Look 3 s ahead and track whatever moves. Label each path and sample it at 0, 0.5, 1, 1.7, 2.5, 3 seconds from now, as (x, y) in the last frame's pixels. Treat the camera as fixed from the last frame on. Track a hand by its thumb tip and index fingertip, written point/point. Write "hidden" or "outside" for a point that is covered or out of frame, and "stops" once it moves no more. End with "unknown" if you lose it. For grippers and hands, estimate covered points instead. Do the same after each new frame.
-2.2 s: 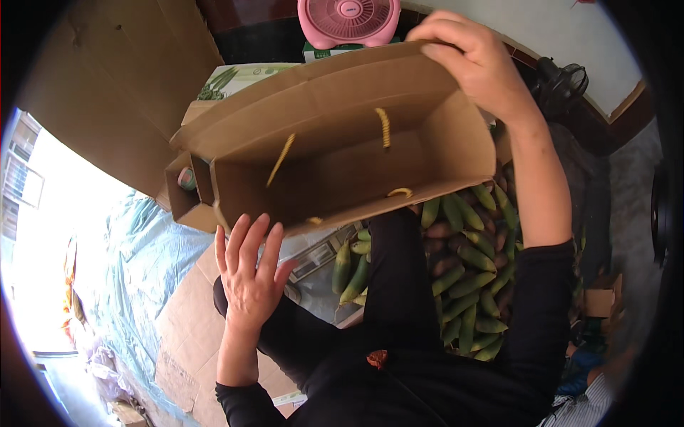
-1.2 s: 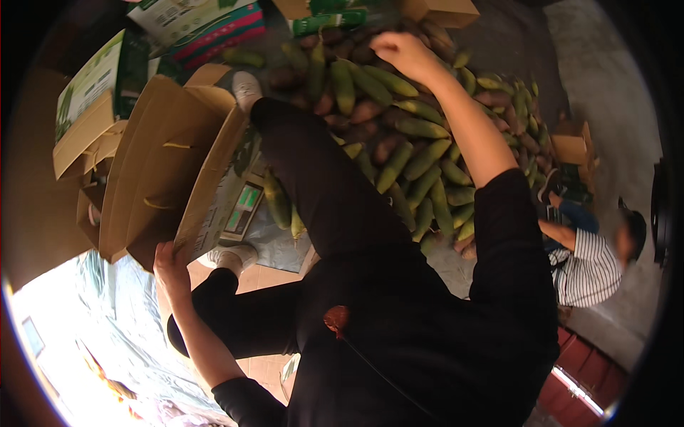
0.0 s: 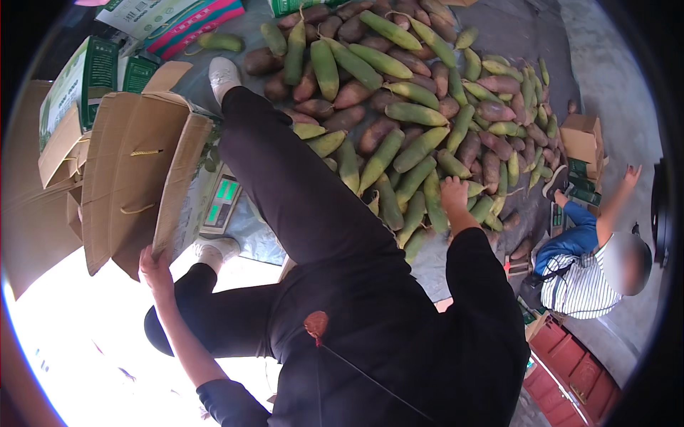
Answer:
green radish: (468, 189) (447, 134) (143, 98) hidden hidden hidden
right hand: (448, 193)/(446, 185) (458, 140)/(470, 118) (190, 87)/(187, 38) (316, 91)/(318, 77) (433, 216)/(440, 216) (451, 208)/(453, 210)

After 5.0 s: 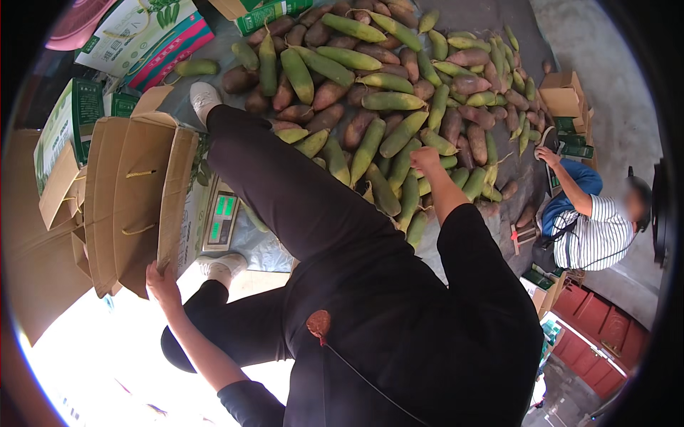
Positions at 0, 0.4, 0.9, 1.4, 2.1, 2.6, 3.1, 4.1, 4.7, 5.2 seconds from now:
green radish: (403, 133) (403, 128) (365, 122) (137, 181) hidden hidden hidden hidden hidden hidden
green radish: (402, 164) (402, 164) (402, 164) (402, 164) (402, 164) (402, 164) (402, 164) (375, 150) (58, 187) hidden
right hand: (409, 152)/(411, 154) (384, 139)/(391, 145) (388, 119)/(383, 128) (235, 183)/(226, 184) (151, 253)/(151, 248) (387, 109)/(388, 107) (407, 152)/(416, 155) (394, 137)/(404, 125) (112, 173)/(81, 131) (212, 127)/(210, 117)

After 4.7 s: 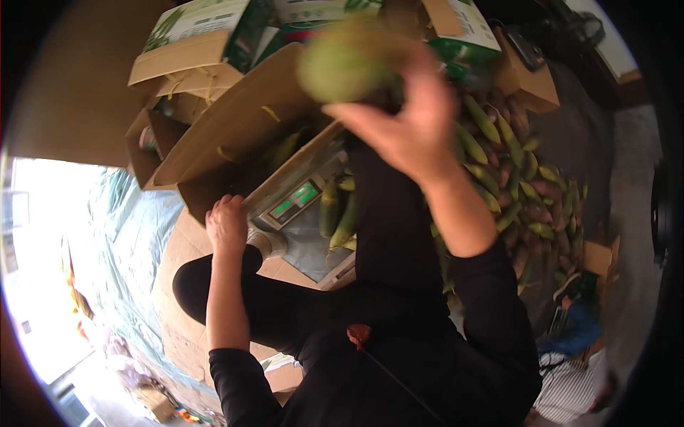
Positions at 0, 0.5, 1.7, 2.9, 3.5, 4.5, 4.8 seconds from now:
cardboard gift box with yellow rope handles: (254, 139) (250, 139) (230, 136) (246, 146) (244, 141) (231, 138) (231, 140)
green radish: (498, 243) (498, 243) (497, 248) (522, 146) hidden hidden hidden
left hand: (241, 209)/(241, 205) (234, 209)/(227, 203) (219, 209)/(209, 201) (236, 211)/(231, 200) (229, 210)/(222, 200) (215, 206)/(207, 193) (215, 207)/(211, 193)
right hand: (341, 103)/(367, 50) (387, 133)/(391, 125) (481, 242)/(483, 236) (393, 117)/(408, 76) (372, 103)/(383, 88) (461, 295)/(460, 297) (457, 284)/(458, 287)

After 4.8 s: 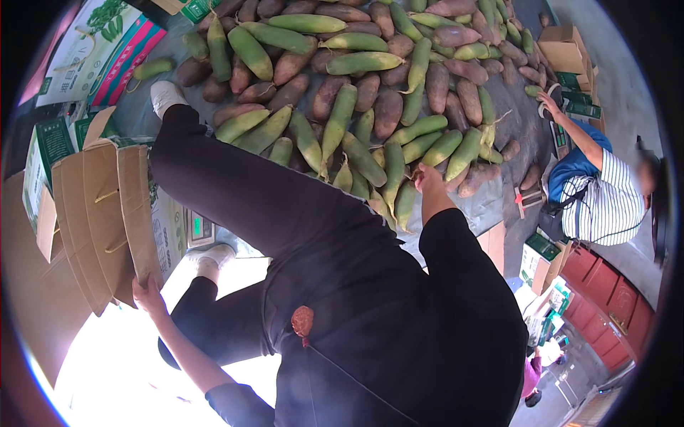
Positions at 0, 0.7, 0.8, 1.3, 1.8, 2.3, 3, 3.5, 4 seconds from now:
green radish: (440, 148) (425, 113) (409, 106) (103, 122) hidden hidden hidden hidden hidden
left hand: (149, 277)/(140, 271) (153, 272)/(147, 269) (154, 272)/(148, 269) (157, 271)/(149, 266) (156, 272)/(147, 267) (151, 277)/(141, 275) (148, 274)/(138, 271) (147, 273)/(134, 268) (143, 293)/(129, 285)
right hand: (419, 162)/(422, 165) (436, 99)/(445, 101) (426, 86)/(436, 88) (100, 98)/(109, 77) (131, 119)/(133, 104) (369, 116)/(368, 113) (416, 167)/(416, 170) (449, 176)/(457, 178) (438, 154)/(448, 157)

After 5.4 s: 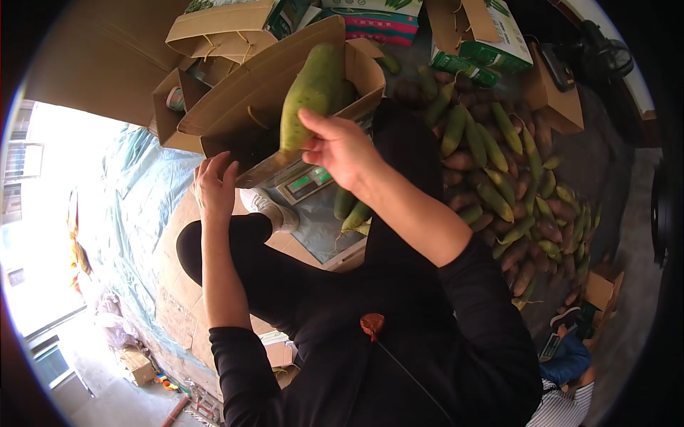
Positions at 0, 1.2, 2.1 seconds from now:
left hand: (233, 165)/(227, 155) (222, 165)/(217, 153) (222, 165)/(214, 182)
right hand: (303, 115)/(297, 122) (451, 232)/(449, 230) (371, 72)/(386, 73)

